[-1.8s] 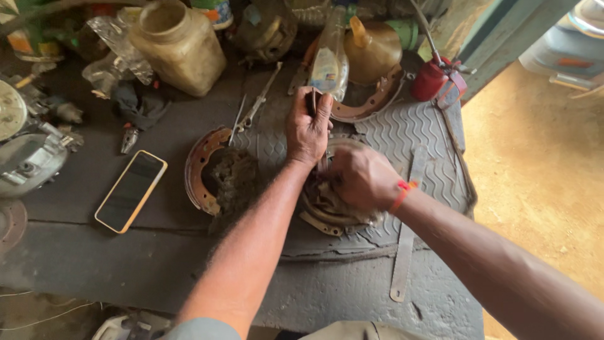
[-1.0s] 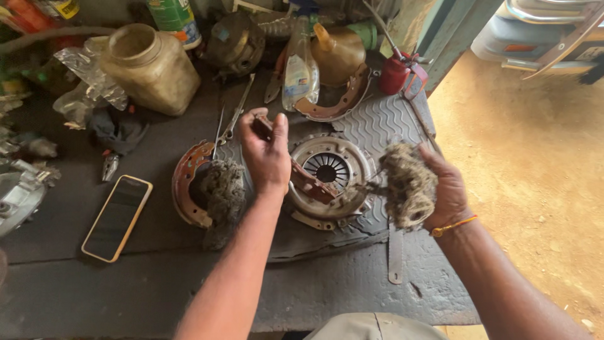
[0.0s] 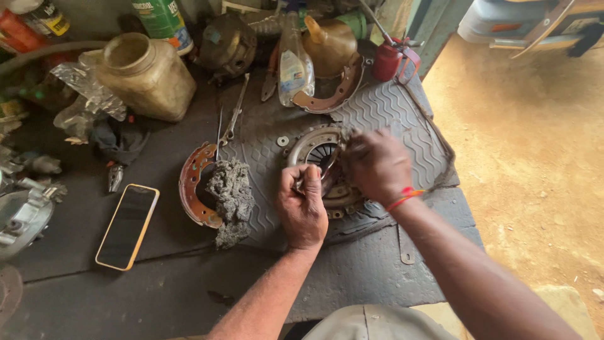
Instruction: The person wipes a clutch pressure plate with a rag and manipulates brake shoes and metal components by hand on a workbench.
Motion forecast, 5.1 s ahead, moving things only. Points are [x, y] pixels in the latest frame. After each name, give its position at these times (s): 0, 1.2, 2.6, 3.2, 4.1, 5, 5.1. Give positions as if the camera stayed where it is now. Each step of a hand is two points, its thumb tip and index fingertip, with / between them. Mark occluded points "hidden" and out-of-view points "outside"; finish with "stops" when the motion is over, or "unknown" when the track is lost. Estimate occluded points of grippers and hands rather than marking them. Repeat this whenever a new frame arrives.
rusty curved brake shoe: [331, 165] [334, 157] [335, 141] [338, 142] [336, 144] [343, 128] [345, 125]
dirty cotton waste rag: [351, 151] [324, 199] [332, 189] [337, 203] [331, 201] [323, 205] [322, 205]
left hand: [313, 170]/[314, 171] [310, 180]/[312, 176] [310, 174]/[304, 146] [312, 176]/[302, 146] [315, 174]/[305, 146] [359, 128]/[342, 94] [360, 122]/[351, 101]
right hand: [344, 152]/[354, 142] [319, 206]/[314, 185] [338, 191]/[328, 172] [343, 181]/[345, 184] [328, 213]/[321, 188] [328, 213]/[324, 194] [328, 214]/[323, 193]

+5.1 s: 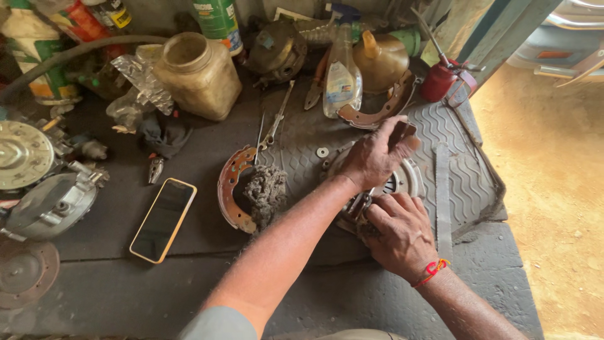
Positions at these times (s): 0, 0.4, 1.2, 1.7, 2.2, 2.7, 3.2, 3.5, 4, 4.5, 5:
rusty curved brake shoe: [394, 144] [376, 135] [376, 134] [364, 203] [362, 202] [363, 200] [362, 201] [361, 202] [362, 197] [369, 128] [368, 129]
dirty cotton waste rag: [364, 225] [363, 225] [374, 222] [375, 220] [372, 216] [378, 227] [380, 234] [375, 221] [382, 240] [378, 228] [384, 234]
left hand: [414, 143]/[402, 118] [387, 126]/[384, 122] [390, 127]/[381, 119] [388, 125]/[378, 120] [388, 124]/[379, 120] [387, 122]/[381, 122] [385, 121]/[379, 124] [388, 122]/[381, 124] [388, 122]/[381, 126] [384, 120]/[377, 124] [384, 118]/[377, 121]
right hand: [369, 235]/[368, 213] [371, 243]/[368, 218] [375, 231]/[368, 219] [383, 226]/[376, 206] [381, 228]/[371, 209] [382, 237]/[369, 215] [388, 240]/[373, 220] [376, 221]/[362, 202] [393, 241]/[371, 217] [371, 226]/[369, 193] [381, 234]/[374, 206]

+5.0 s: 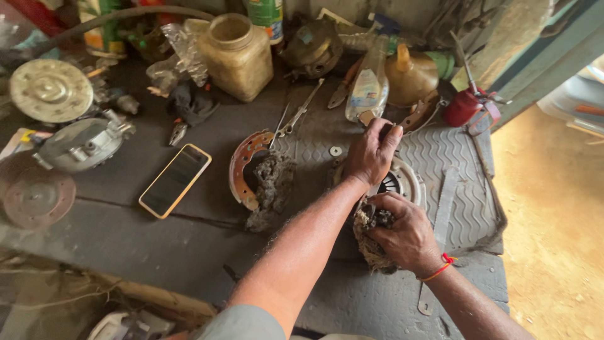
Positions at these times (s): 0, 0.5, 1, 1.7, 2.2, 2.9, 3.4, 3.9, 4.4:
rusty curved brake shoe: [383, 135] [384, 135] [367, 192] [380, 178] [373, 182] [380, 175] [376, 187] [379, 188] [382, 185]
dirty cotton waste rag: [373, 232] [388, 226] [393, 223] [434, 206] [392, 179] [388, 191] [395, 214] [403, 228] [474, 219]
left hand: [400, 127]/[393, 130] [401, 127]/[394, 134] [401, 123]/[394, 131] [392, 119]/[389, 130] [382, 121]/[385, 130] [384, 120]/[385, 131] [396, 121]/[390, 136] [403, 124]/[396, 138] [399, 125]/[394, 137]
right hand: [370, 231]/[370, 205] [379, 216]/[377, 195] [381, 214]/[378, 201] [427, 187]/[425, 173] [393, 156]/[396, 148] [390, 175]/[393, 164] [384, 208]/[380, 199] [388, 216]/[380, 207] [454, 203]/[436, 183]

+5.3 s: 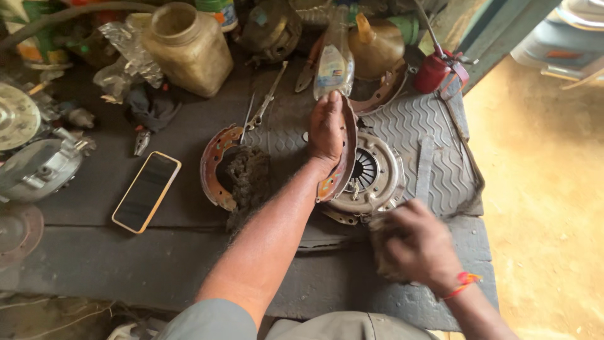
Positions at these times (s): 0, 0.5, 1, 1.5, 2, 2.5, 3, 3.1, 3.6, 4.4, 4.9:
dirty cotton waste rag: [389, 247] [351, 195] [351, 195] [351, 195] [351, 195] [351, 195] [351, 195] [351, 195] [351, 195] [490, 186] [392, 151]
right hand: [395, 240]/[388, 217] [349, 188]/[358, 180] [381, 139]/[376, 146] [355, 200]/[370, 200] [358, 208]/[364, 208] [371, 153]/[370, 139] [359, 186]/[358, 184] [361, 170]/[362, 168] [409, 105]/[406, 111] [562, 166]/[513, 173] [398, 163]/[410, 136]

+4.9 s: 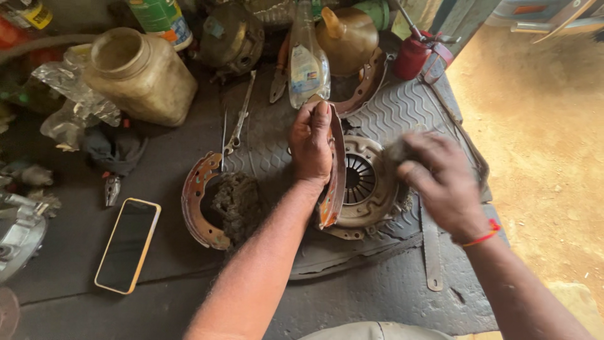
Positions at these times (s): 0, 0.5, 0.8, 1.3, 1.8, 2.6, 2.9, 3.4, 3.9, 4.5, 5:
dirty cotton waste rag: [398, 165] [373, 99] [381, 103] stops
flat steel hacksaw blade: [429, 227] [429, 227] [423, 208] [442, 215] [485, 241] [486, 222] [489, 219] [477, 205] [462, 205] [441, 208] [440, 205]
left hand: [323, 107]/[331, 110] [336, 107]/[340, 112] [329, 108]/[333, 111] [329, 105]/[335, 109] [326, 98]/[335, 102] [337, 97]/[341, 94] [337, 95]/[341, 93] [337, 95]/[341, 93] [336, 90]/[343, 92] [345, 90]/[350, 95] [342, 90]/[349, 93]
right hand: [401, 170]/[409, 137] [383, 110]/[402, 79] [407, 169]/[426, 164] [430, 179]/[438, 165] [393, 221]/[383, 191] [377, 194]/[355, 188] [386, 196]/[362, 187] [366, 184]/[364, 186] [383, 180]/[381, 179] [371, 192]/[350, 167] [367, 178]/[350, 164]

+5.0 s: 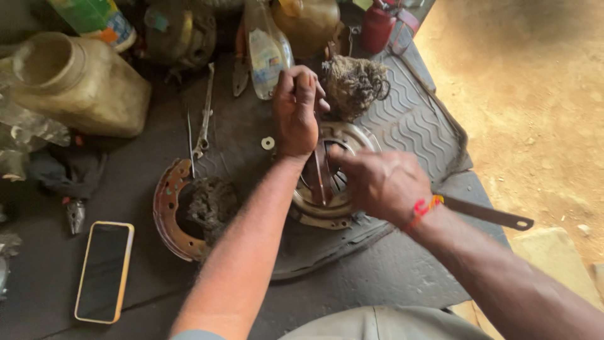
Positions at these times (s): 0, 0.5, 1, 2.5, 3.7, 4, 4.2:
flat steel hacksaw blade: [429, 195] [432, 204] [423, 174] [448, 211] [418, 181] [429, 179] hidden
left hand: [310, 78]/[319, 80] [311, 74]/[319, 79] [311, 75]/[322, 83] [316, 73]/[329, 83] [318, 77]/[330, 90] stops
right hand: [350, 170]/[330, 156] [346, 186]/[327, 167] [338, 151]/[317, 135] [371, 174]/[366, 160] [342, 185]/[331, 172] [343, 166]/[330, 152] [344, 167]/[334, 154]

